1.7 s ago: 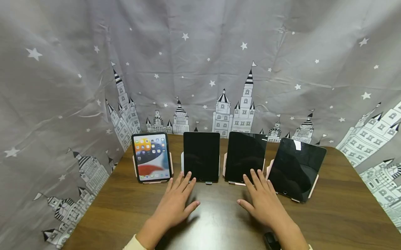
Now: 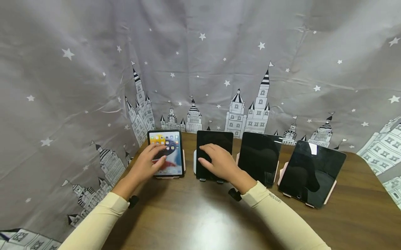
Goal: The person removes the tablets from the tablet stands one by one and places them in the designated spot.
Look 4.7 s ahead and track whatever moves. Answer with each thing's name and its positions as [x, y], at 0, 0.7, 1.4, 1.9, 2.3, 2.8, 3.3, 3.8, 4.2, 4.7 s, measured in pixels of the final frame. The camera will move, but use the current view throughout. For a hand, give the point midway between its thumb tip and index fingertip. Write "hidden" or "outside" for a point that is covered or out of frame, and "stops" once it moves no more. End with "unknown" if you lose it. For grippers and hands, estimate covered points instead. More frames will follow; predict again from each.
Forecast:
left hand: [165, 153] [156, 137] [147, 138] [147, 137] [147, 138] [148, 138] [146, 139] [146, 141] [145, 139] [143, 142]
right hand: [200, 154] [183, 145] [179, 141] stops

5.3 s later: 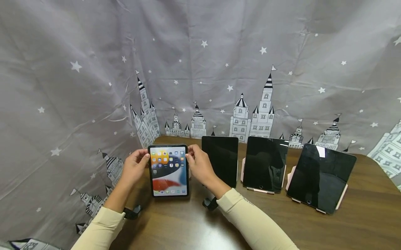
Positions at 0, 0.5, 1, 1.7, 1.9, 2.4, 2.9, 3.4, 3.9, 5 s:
tablet with lit screen: [169, 171] [169, 181] [170, 188] [168, 197] [167, 200] [166, 202] [166, 204] [165, 207] [165, 209] [165, 214]
left hand: [148, 154] [149, 162] [151, 168] [150, 176] [150, 178] [151, 179] [152, 182] [153, 184] [154, 187] [154, 194]
right hand: [187, 152] [187, 162] [188, 168] [187, 176] [186, 179] [186, 182] [186, 185] [186, 187] [187, 191] [190, 197]

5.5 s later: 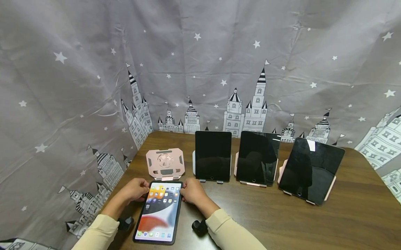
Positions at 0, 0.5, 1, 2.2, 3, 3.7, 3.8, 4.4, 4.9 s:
left hand: [148, 191] [148, 191] [148, 190] [188, 146] [193, 139] stops
right hand: [184, 193] [184, 192] [183, 194] [226, 148] [233, 138] stops

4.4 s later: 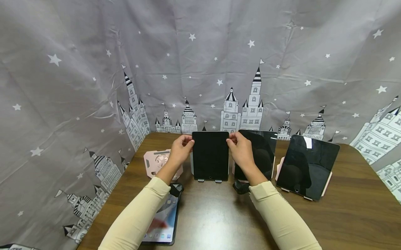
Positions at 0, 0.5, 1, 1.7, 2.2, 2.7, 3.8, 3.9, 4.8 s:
black tablet with dark screen: [210, 156] [210, 156] [210, 156] [207, 161] [205, 169] [203, 175] [201, 187] [201, 188] [200, 200]
left hand: [194, 141] [193, 141] [193, 141] [189, 145] [187, 151] [185, 156] [184, 165] [184, 166] [184, 176]
right hand: [229, 139] [229, 138] [229, 138] [226, 143] [224, 149] [222, 154] [221, 166] [221, 167] [221, 178]

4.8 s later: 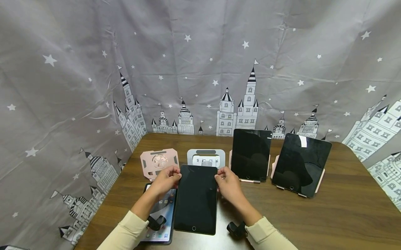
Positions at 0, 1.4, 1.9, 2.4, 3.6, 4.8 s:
black tablet with dark screen: [197, 199] [196, 211] [196, 214] stops
left hand: [181, 176] [181, 189] [180, 192] [181, 193] [183, 193] [227, 146]
right hand: [217, 177] [217, 189] [217, 193] [216, 194] [216, 194] [266, 152]

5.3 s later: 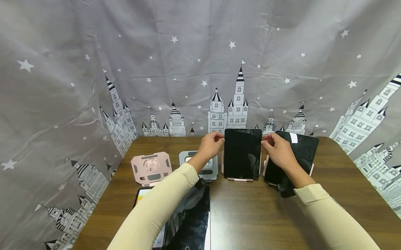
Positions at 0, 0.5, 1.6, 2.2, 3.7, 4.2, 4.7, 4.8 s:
black tablet with dark screen: [242, 154] [242, 154] [242, 154] [242, 157] [237, 179] [236, 183] [234, 188] [233, 189]
left hand: [224, 139] [227, 137] [226, 138] [225, 140] [219, 158] [219, 161] [217, 165] [216, 166]
right hand: [264, 140] [263, 137] [264, 138] [264, 140] [258, 160] [257, 163] [255, 168] [254, 169]

